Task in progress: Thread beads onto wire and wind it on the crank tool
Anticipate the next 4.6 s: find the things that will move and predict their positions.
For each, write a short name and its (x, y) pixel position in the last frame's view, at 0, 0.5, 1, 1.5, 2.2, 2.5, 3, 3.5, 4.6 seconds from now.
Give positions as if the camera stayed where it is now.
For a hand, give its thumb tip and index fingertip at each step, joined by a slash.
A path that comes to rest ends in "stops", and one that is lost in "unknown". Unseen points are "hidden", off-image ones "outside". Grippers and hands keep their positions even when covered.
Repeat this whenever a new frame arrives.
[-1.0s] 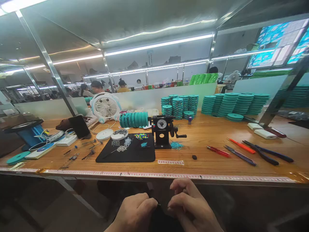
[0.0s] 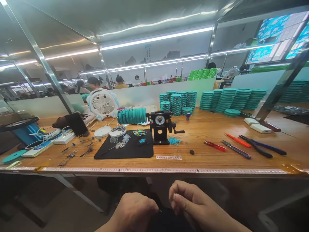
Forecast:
thin wire with small bead: (161, 210) (161, 212) (159, 209) (158, 212) (158, 209) (158, 207) (158, 204) stops
left hand: (153, 209)/(156, 216) (154, 210)/(157, 211) (159, 207)/(153, 214) (160, 208)/(154, 217) (159, 207)/(152, 214) (159, 202)/(152, 211) (152, 200)/(153, 210) (153, 202)/(153, 211) (150, 205)/(153, 213)
right hand: (171, 195)/(175, 208) (164, 215)/(167, 215) (163, 216)/(166, 220) (163, 216)/(165, 219) (162, 216)/(163, 217) (161, 212)/(163, 212) (159, 201)/(164, 210) (159, 205)/(156, 207) (155, 203)/(161, 213)

